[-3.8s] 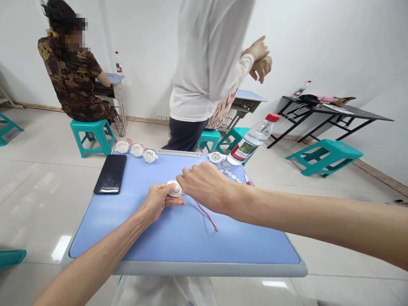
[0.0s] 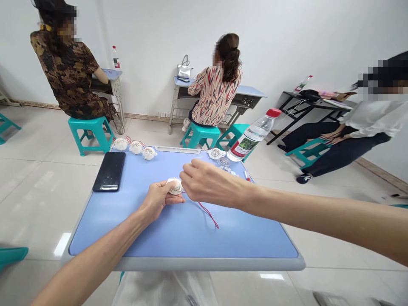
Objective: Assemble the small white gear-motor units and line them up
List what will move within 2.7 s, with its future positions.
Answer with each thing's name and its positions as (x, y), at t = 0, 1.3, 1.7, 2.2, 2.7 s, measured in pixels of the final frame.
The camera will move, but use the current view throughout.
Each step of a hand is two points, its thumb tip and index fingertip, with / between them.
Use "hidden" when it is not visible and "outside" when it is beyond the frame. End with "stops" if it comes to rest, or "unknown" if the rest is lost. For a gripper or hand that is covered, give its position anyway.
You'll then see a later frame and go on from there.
right hand: (195, 179)/(201, 189) (186, 185)/(187, 188) (193, 179)/(198, 187) (190, 178)/(198, 186) unknown

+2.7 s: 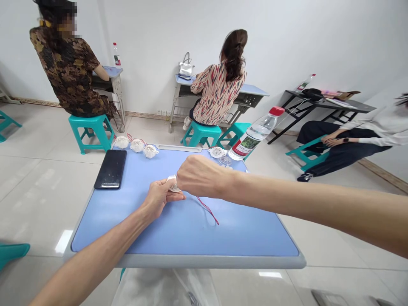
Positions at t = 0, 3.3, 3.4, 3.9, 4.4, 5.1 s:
small screwdriver with clear and red handle: hidden hidden (192, 173) (201, 180) (200, 179) hidden
left hand: (179, 181)/(180, 187) (176, 178)/(179, 183) (176, 178)/(179, 183) (176, 178)/(179, 182) (177, 178)/(181, 181) (181, 179)/(186, 181)

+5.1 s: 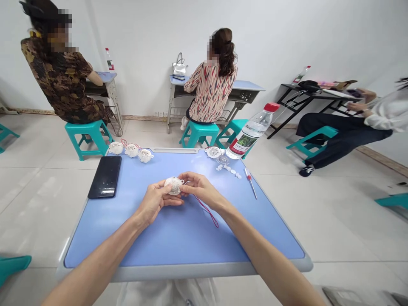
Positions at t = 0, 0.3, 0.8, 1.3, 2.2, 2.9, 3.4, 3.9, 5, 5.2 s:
white gear-motor unit with red cord: (174, 185) (176, 185) (182, 185) (186, 181) (184, 184) (184, 182) (183, 182) (184, 183) (186, 187) (184, 182)
left hand: (176, 185)/(181, 186) (178, 186)/(182, 182) (183, 194)/(178, 176) (182, 193)/(182, 176) (180, 192)/(184, 185) (179, 185)/(181, 183) (179, 186)/(180, 183) (172, 180)/(176, 182) (177, 188)/(181, 174) (177, 187)/(174, 171)
right hand: (179, 188)/(177, 182) (182, 185)/(179, 180) (188, 186)/(184, 179) (188, 186)/(182, 176) (188, 179)/(176, 181) (185, 189)/(180, 174) (187, 185)/(180, 175) (187, 187)/(184, 176) (190, 199)/(181, 188) (196, 186)/(190, 166)

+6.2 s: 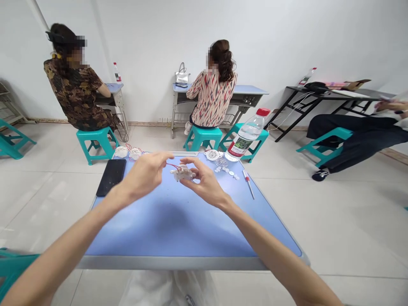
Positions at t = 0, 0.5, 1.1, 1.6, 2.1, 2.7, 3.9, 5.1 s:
white gear-motor unit with red cord: (184, 173) (165, 152) stops
left hand: (164, 164)/(177, 160) (149, 142)/(154, 146) (150, 149)/(154, 150) (154, 143)/(163, 142) (163, 165)/(172, 165) (174, 173)/(180, 173) (176, 182)/(181, 185) (184, 174)/(195, 159)
right hand: (180, 178)/(180, 162) (163, 157)/(160, 150) (159, 159)/(158, 151) (160, 159)/(159, 150) (162, 163)/(160, 149) (195, 157)/(190, 153) unknown

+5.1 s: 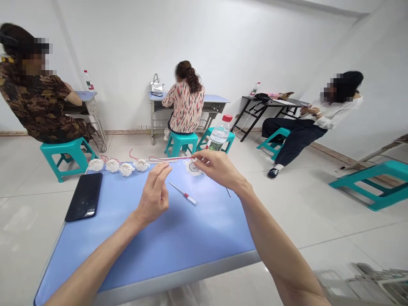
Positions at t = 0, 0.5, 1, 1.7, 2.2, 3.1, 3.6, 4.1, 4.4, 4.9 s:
white gear-motor unit with red cord: (194, 167) (173, 190) (168, 194) (163, 192) (162, 194) (161, 188) stops
left hand: (164, 185)/(173, 169) (163, 186)/(167, 179) (162, 191)/(165, 192) (154, 189)/(157, 189) (166, 199)/(161, 177) (162, 191)/(164, 181) (156, 186)/(162, 182) stops
right hand: (195, 161)/(189, 159) (175, 185)/(168, 185) (170, 190)/(166, 187) (167, 206)/(161, 182) (161, 203)/(158, 184) (164, 202)/(160, 183) (193, 150)/(190, 150) (193, 155)/(192, 153) (191, 157)/(191, 154) (194, 155)/(192, 154)

